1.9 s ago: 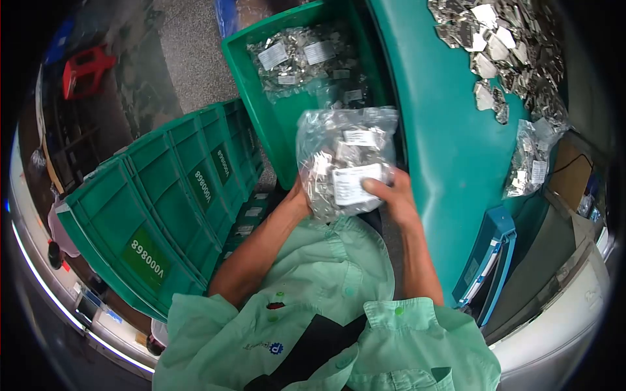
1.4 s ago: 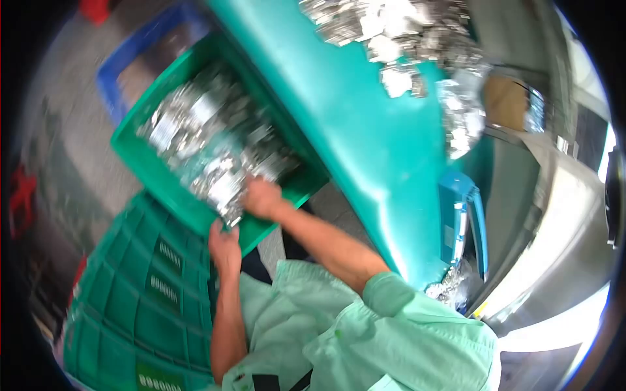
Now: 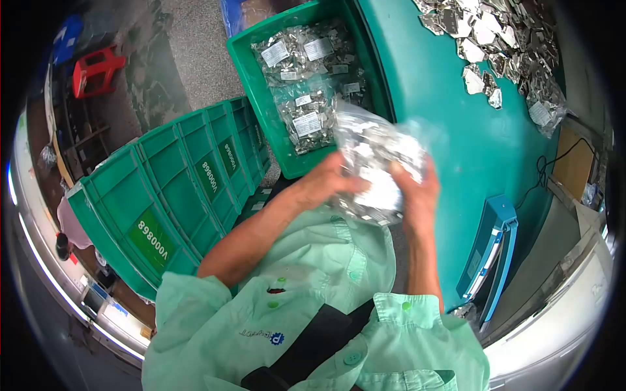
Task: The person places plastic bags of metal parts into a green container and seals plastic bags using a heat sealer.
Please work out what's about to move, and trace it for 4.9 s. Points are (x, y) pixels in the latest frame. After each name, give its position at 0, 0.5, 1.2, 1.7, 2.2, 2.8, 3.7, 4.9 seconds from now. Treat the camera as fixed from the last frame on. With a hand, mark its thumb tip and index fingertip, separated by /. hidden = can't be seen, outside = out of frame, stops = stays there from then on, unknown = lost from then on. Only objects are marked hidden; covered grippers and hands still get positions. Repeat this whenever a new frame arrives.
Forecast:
clear labeled bag of metal parts: (378, 168) (327, 126) (350, 111) (350, 111) (350, 111) (350, 111) hidden hidden
clear labeled bag of metal parts: (546, 108) (546, 108) (546, 102) (561, 136) (339, 168) (296, 123) (385, 248) hidden
clear labeled bag of metal parts: hidden hidden hidden hidden hidden hidden (432, 332) (426, 320)
left hand: (368, 183)/(374, 154) (318, 130)/(318, 118) (317, 139)/(316, 129) (410, 157)/(412, 131) (307, 173)/(346, 137) (295, 151)/(305, 153) (378, 270)/(378, 262) (458, 322)/(459, 318)
right hand: (391, 166)/(409, 145) (334, 122)/(347, 112) (565, 111)/(565, 117) (581, 139)/(574, 146) (340, 115)/(361, 104) (308, 126)/(315, 116) (422, 331)/(424, 335) (444, 324)/(444, 325)

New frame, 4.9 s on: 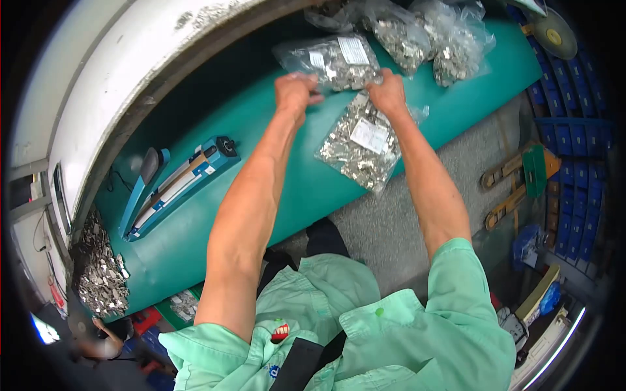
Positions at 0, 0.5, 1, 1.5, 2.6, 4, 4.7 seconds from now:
clear labeled bag of metal parts: (335, 63) (276, 171) (223, 273) (172, 311) (162, 295) (158, 292) (157, 280)
left hand: (318, 76)/(314, 76) (268, 180)/(256, 173) (186, 306)/(183, 309) (173, 321)/(171, 323) (159, 306)/(154, 311) (155, 288)/(148, 289) (133, 267)/(140, 269)
right hand: (371, 83)/(382, 73) (321, 123)/(321, 94) (189, 258)/(181, 245) (179, 298)/(159, 299) (196, 282)/(191, 281) (181, 269)/(181, 266) (157, 246)/(167, 246)

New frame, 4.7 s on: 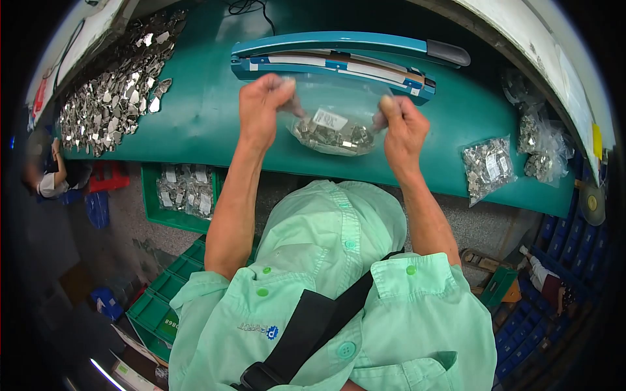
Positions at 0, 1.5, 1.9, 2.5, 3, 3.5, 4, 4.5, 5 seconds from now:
clear labeled bag of metal parts: (334, 125) (344, 108) stops
left hand: (292, 82)/(294, 94) (310, 64)/(309, 73) (308, 75)/(306, 78) (318, 85)/(315, 80) (321, 86)/(315, 81) (324, 83)/(321, 80) (324, 82)/(323, 84) (323, 76)/(323, 79) (322, 82)/(323, 86)
right hand: (384, 97)/(378, 107) (422, 42)/(425, 43) (420, 48)/(422, 55) (419, 47)/(420, 50) (418, 47)/(421, 49) (417, 49)/(417, 49) (464, 79)/(455, 79) (382, 53)/(388, 52) (393, 73)/(395, 79)

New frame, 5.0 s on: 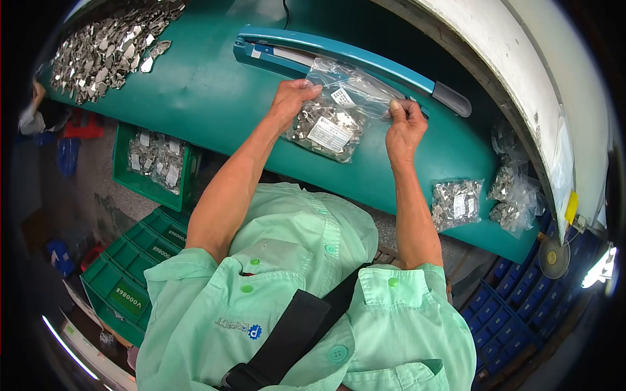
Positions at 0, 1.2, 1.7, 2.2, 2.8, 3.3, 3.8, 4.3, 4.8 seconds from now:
clear labeled bag of metal parts: (331, 123) (329, 142) (333, 148) (336, 148) (340, 150) (340, 151) (336, 147) (333, 152) (323, 145)
blue heat sealer: (333, 66) (333, 66) (333, 66) (335, 79) (337, 79) (336, 79) (336, 78) (335, 73) (335, 73)
left hand: (320, 90)/(320, 93) (298, 111)/(298, 111) (289, 125)/(287, 124) (288, 126)/(289, 122) (294, 127)/(294, 124) (295, 126)/(296, 122) (291, 127)/(289, 128) (295, 131)/(292, 132) (294, 120)/(292, 121)
right hand: (393, 102)/(392, 107) (384, 148)/(390, 144) (431, 140)/(424, 138) (430, 125)/(423, 128) (430, 123)/(421, 129) (426, 123)/(419, 125) (433, 124)/(425, 122) (445, 132)/(438, 131) (391, 144)/(386, 105)

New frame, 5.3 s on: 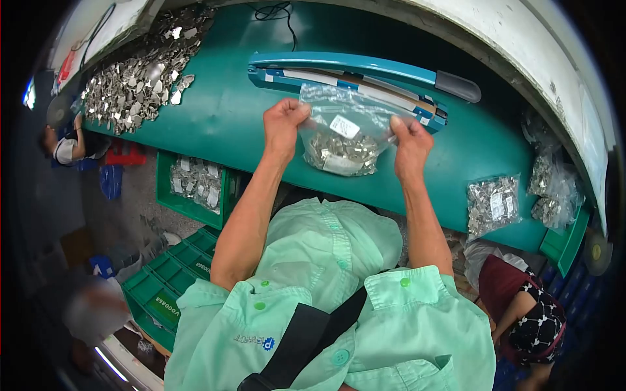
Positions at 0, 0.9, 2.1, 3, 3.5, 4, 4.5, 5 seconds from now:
left hand: (309, 104)/(307, 107) (322, 87)/(322, 95) (295, 98)/(299, 107) (288, 116)/(295, 133) (285, 112)/(295, 126) (308, 91)/(318, 99) (320, 89)/(328, 95) (328, 92)/(330, 96)
right hand: (392, 119)/(389, 122) (457, 91)/(450, 94) (438, 90)/(438, 87) (440, 90)/(439, 86) (437, 88)/(436, 84) (470, 74)/(467, 79) (408, 93)/(419, 87) (393, 97)/(397, 97)

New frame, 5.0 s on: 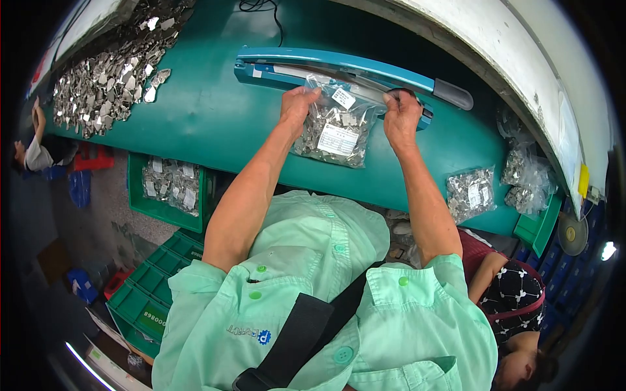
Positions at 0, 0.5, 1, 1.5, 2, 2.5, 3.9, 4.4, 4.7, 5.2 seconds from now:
clear labeled bag of metal parts: (335, 129) (332, 138) (204, 191) (154, 205) (146, 169) (151, 174) (183, 184) (183, 184) hidden hidden
clear plastic bag of metal parts: (510, 122) hidden hidden hidden hidden hidden (515, 130) (483, 209) (433, 253) (371, 211)
left hand: (320, 90)/(321, 93) (313, 109)/(315, 116) (184, 180)/(189, 182) (166, 225)/(173, 206) (138, 180)/(142, 170) (167, 178)/(164, 170) (356, 223)/(356, 219) (428, 202)/(453, 183) (399, 195)/(405, 194) (305, 186)/(312, 185)
right hand: (386, 98)/(389, 98) (393, 119)/(391, 122) (220, 191)/(227, 193) (147, 213)/(153, 213) (171, 161)/(169, 161) (169, 161)/(169, 158) (504, 123)/(500, 125) (480, 191)/(475, 199) (427, 231)/(427, 229) (380, 215)/(385, 207)

